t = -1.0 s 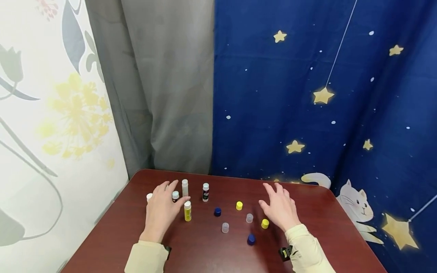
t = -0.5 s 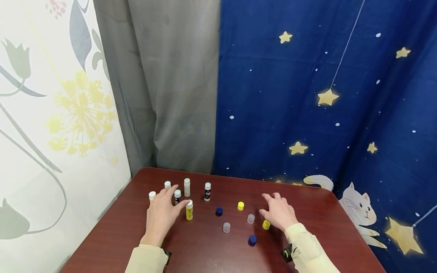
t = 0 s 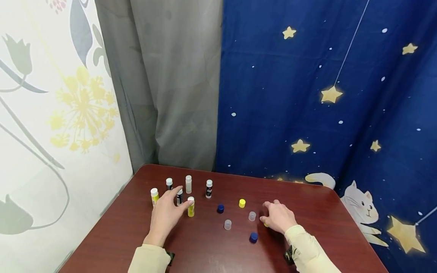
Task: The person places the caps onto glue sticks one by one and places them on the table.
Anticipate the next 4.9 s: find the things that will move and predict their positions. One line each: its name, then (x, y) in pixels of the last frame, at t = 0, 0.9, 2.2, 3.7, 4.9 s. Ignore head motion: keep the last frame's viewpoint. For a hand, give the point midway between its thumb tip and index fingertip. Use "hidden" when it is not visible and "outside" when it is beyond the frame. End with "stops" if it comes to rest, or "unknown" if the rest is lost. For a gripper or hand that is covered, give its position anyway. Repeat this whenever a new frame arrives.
yellow glue stick: (191, 207) (191, 207) (192, 204) (195, 191) (206, 188)
yellow glue stick cap: (266, 224) (266, 221) (266, 220) (272, 193) (275, 184)
left hand: (182, 195) (186, 203) (191, 203) (196, 189) (204, 189)
right hand: (259, 214) (262, 224) (261, 225) (266, 193) (268, 184)

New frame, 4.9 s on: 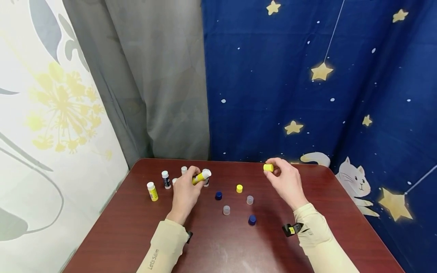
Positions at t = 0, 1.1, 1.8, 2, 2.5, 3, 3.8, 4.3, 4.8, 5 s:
yellow glue stick: (201, 177) (210, 172) (215, 173) (215, 174) (219, 174) (222, 175) (224, 178) stops
yellow glue stick cap: (268, 168) (259, 169) (252, 170) (250, 171) (246, 172) (242, 174) (237, 176) (236, 177) stops
left hand: (199, 178) (206, 173) (211, 174) (211, 174) (214, 175) (217, 177) (219, 180) (220, 182) stops
right hand: (263, 168) (253, 169) (245, 172) (243, 172) (240, 173) (235, 175) (230, 177) (230, 179) stops

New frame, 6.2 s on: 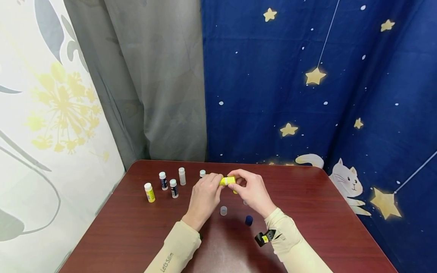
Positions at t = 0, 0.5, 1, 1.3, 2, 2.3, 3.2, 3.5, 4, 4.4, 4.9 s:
yellow glue stick: (223, 181) (223, 182) (223, 184) (224, 183) (221, 182) (222, 181) (260, 162) (276, 161) (295, 161) (306, 163) (317, 172)
yellow glue stick cap: (231, 180) (231, 181) (229, 182) (229, 182) (230, 179) (233, 176) (270, 156) (285, 156) (305, 156) (315, 157) (324, 166)
left hand: (220, 183) (219, 184) (219, 184) (219, 184) (219, 184) (219, 183) (212, 183) (211, 184) (209, 184) stops
right hand: (225, 181) (224, 183) (223, 184) (223, 183) (222, 182) (226, 178) (262, 158) (277, 157) (296, 157) (307, 158) (317, 168)

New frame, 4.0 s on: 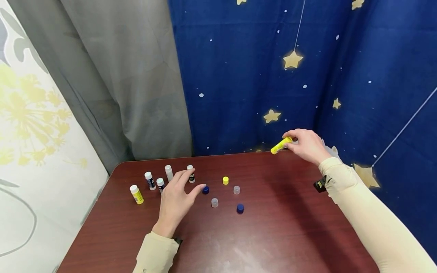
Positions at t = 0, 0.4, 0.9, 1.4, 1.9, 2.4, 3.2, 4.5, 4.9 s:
yellow glue stick: (279, 146) (289, 147) (301, 155) (309, 165) (313, 170) (313, 174) stops
yellow glue stick cap: (288, 140) (297, 140) (307, 148) (315, 156) (317, 162) (317, 166) (318, 165) hidden hidden
right hand: (280, 142) (290, 142) (301, 150) (308, 159) (312, 165) (312, 169) (311, 166) (289, 150) (273, 159)

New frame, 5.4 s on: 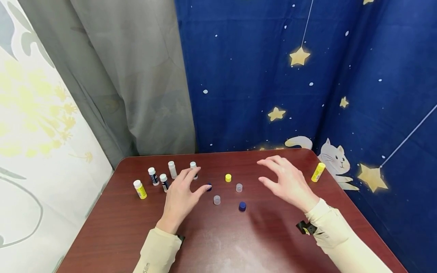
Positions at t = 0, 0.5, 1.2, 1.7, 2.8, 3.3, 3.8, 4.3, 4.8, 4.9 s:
yellow glue stick: (140, 190) (140, 190) (140, 190) (140, 190) (140, 190) (141, 190) (138, 189) (132, 178) (141, 172) (144, 173)
left hand: (201, 178) (201, 181) (145, 168) (132, 177) (137, 186) (137, 187) (135, 186) (130, 176) (140, 170) (144, 171)
right hand: (255, 173) (238, 188) (239, 193) (239, 198) (242, 205) (240, 207) (241, 206) (240, 205) (241, 192) (240, 187)

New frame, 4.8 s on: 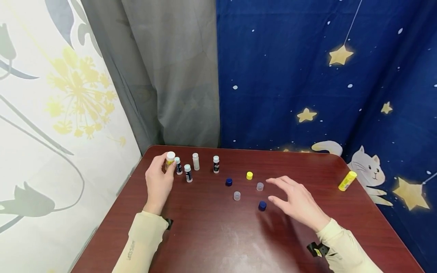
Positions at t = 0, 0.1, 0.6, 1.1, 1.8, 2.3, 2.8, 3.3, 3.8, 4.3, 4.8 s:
yellow glue stick: (170, 160) (173, 161) (180, 168) (182, 171) (187, 175) (190, 177) (194, 176) (201, 171) (208, 164) (213, 161) (213, 158)
yellow glue stick cap: (249, 175) (249, 175) (249, 175) (249, 175) (249, 176) (249, 176) (248, 173) (249, 165) (257, 155) (265, 154) (269, 155)
left hand: (169, 158) (172, 159) (179, 164) (183, 170) (187, 175) (189, 178) (193, 176) (200, 172) (206, 166) (211, 162) (211, 158)
right hand: (264, 191) (263, 186) (256, 170) (250, 166) (244, 175) (243, 178) (243, 175) (244, 167) (251, 157) (258, 155) (263, 155)

